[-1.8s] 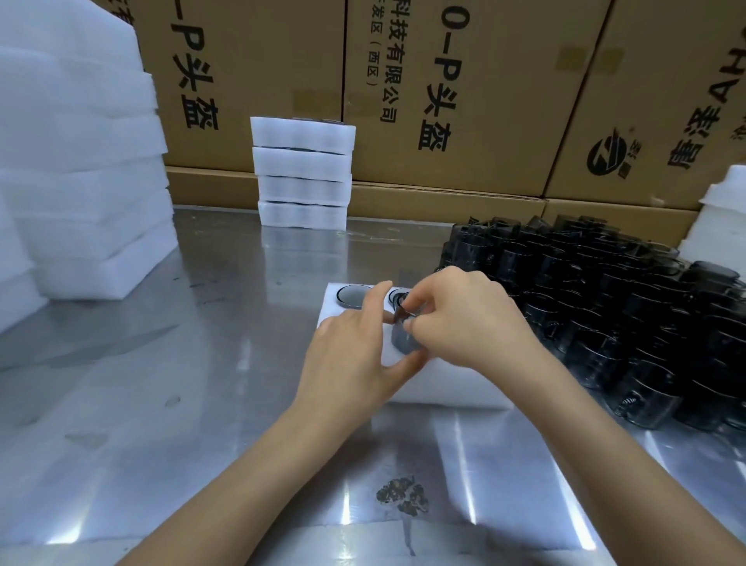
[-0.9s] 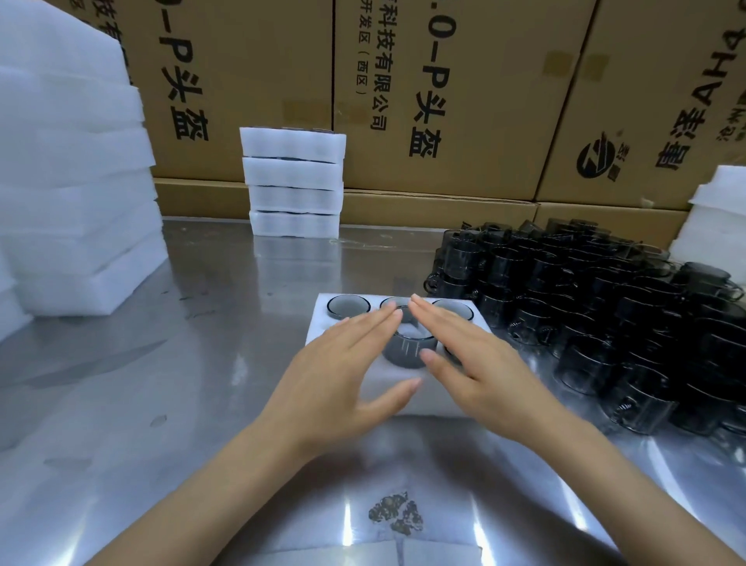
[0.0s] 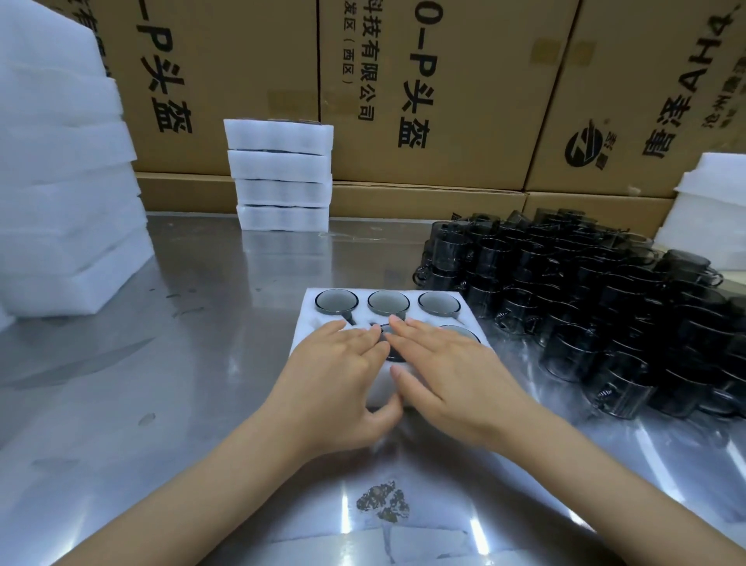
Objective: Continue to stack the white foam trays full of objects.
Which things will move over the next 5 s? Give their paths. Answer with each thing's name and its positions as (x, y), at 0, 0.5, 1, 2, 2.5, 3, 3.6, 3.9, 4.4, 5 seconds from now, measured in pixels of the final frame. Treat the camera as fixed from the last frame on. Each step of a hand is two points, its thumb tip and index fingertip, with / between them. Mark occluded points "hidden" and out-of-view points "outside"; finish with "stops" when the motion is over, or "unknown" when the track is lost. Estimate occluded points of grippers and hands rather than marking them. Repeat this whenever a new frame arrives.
white foam tray: (390, 348) (390, 348) (390, 348) (390, 348) (390, 348) (390, 348) (390, 348) (390, 348) (390, 348) (360, 332)
smoky black glass cup: hidden hidden (529, 266) (336, 321) (332, 327) (332, 331) (332, 340) (333, 345) (332, 344) (313, 318)
left hand: (393, 387)/(379, 363) (375, 360)/(375, 332) (353, 339)/(364, 319) (353, 350)/(327, 311) (347, 349)/(314, 326) (345, 351)/(312, 324) (326, 351)/(330, 291) (320, 358)/(333, 327) (321, 372)/(333, 318) (301, 315)/(312, 311)
right hand: (391, 364)/(379, 324) (518, 240)/(516, 222) (539, 252)/(536, 253) (347, 316)/(337, 297) (333, 332)/(316, 280) (321, 337)/(306, 284) (343, 336)/(325, 290) (341, 354)/(323, 315) (327, 355)/(321, 312) (440, 343)/(435, 336)

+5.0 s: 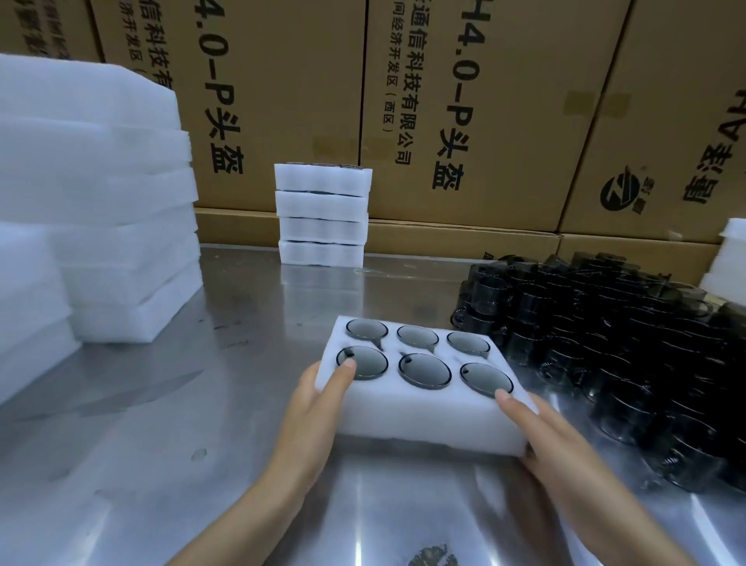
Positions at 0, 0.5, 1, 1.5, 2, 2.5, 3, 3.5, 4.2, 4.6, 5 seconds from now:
white foam tray: (424, 387) (351, 264) (331, 129) (315, 145) (319, 150) (325, 152) stops
white foam tray: hidden hidden hidden hidden hidden outside outside outside (1, 291) (319, 360) (387, 355)
left hand: (352, 359)/(361, 354) (301, 279)/(288, 275) (307, 315)/(302, 294) (314, 301)/(317, 280) (316, 307)/(320, 298) (315, 314)/(315, 299) (329, 339)/(334, 327) (152, 299)/(131, 249) (146, 309)/(168, 224) (470, 436)/(444, 333) (547, 359)/(496, 301)
right hand: (490, 396)/(483, 387) (414, 279)/(412, 282) (376, 130)/(380, 143) (347, 130)/(360, 144) (360, 149)/(367, 159) (340, 266)/(353, 265) (358, 353)/(354, 340) (365, 391)/(355, 382) (371, 380)/(363, 386) (425, 329)/(402, 350) unknown

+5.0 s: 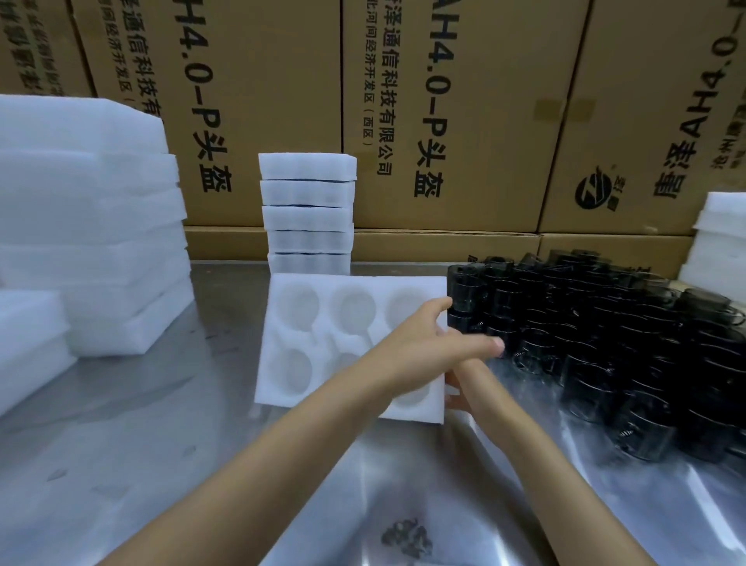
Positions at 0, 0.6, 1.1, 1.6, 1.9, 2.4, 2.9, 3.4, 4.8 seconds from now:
white foam tray: (353, 344) (391, 383) (412, 386) stops
smoky black glass cup: hidden hidden (511, 302) (449, 293) (360, 328) (352, 336) (355, 336) (360, 342) (356, 342)
left hand: (498, 340)/(458, 294) (320, 341)/(301, 327) (327, 355)/(324, 329) (334, 353)/(333, 327) (334, 355)/(333, 329) (335, 355)/(337, 326) (333, 339)/(331, 317) (335, 359)/(357, 323) (320, 370)/(320, 364)

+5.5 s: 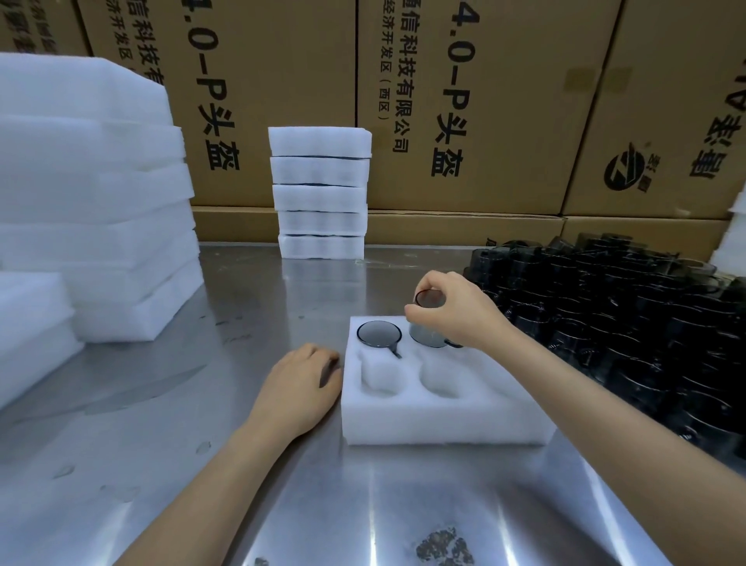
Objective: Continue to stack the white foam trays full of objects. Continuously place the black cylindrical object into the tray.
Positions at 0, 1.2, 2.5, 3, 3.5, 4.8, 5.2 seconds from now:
smoky black glass cup: (431, 319) (445, 328) (463, 327) stops
smoky black glass cup: hidden hidden (548, 292) (537, 292) (517, 326) (520, 334) (518, 328)
left hand: (341, 361)/(340, 356) (434, 370)/(445, 330) (426, 368)/(427, 373) (422, 368)/(428, 372) (422, 369)/(429, 370) (482, 363)/(480, 329) (471, 346)/(474, 349)
right hand: (406, 307)/(415, 302) (453, 350)/(429, 322) (542, 293)/(534, 292) (500, 292)/(504, 308) (466, 315)/(481, 326) (498, 334)/(471, 316) (549, 332)/(561, 327)

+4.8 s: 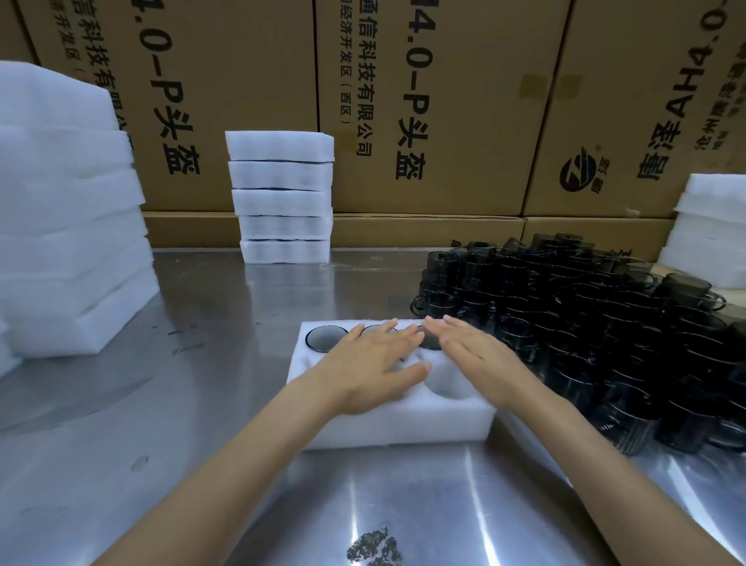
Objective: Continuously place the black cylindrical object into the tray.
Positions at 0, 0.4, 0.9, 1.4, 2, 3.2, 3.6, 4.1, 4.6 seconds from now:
smoky black glass cup: hidden (511, 334) (494, 329) (492, 312) (435, 345) (428, 359) (436, 358) stops
smoky black glass cup: hidden hidden hidden hidden hidden hidden hidden (595, 325) (443, 315)
left hand: (424, 364)/(426, 331) (412, 348)/(417, 351) (406, 345)/(413, 343) (396, 334)/(399, 329) (391, 329)/(396, 321) (414, 378)/(415, 366) (415, 389)/(413, 362) (412, 382)/(415, 367) (388, 358)/(392, 322)
right hand: (442, 335)/(418, 318) (493, 331)/(507, 326) (506, 329)/(498, 311) (485, 304)/(498, 316) (403, 341)/(426, 337) (430, 376)/(412, 336) (457, 334)/(449, 310) (586, 325)/(605, 308) (450, 321)/(457, 324)

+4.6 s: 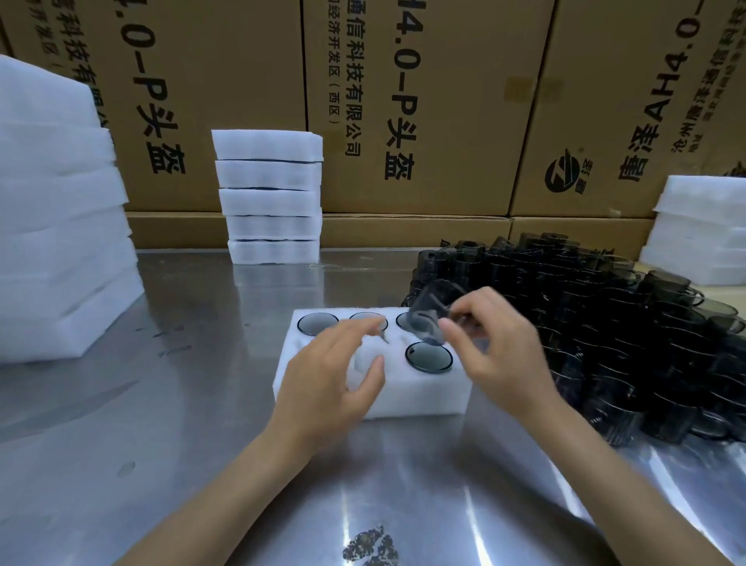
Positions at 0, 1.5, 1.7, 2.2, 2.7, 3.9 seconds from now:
smoky black glass cup: (436, 312) (373, 361) stops
smoky black glass cup: hidden hidden hidden hidden (549, 306) (302, 346)
left hand: (382, 356)/(385, 319) (374, 388)/(370, 349) (372, 397)/(366, 362) (320, 348)/(331, 334) (302, 339)/(326, 332) (281, 317)/(294, 288)
right hand: (443, 318)/(450, 321) (382, 373)/(364, 336) (377, 379)/(362, 336) (518, 292)/(519, 271) (552, 294)/(555, 289) (289, 325)/(309, 349)

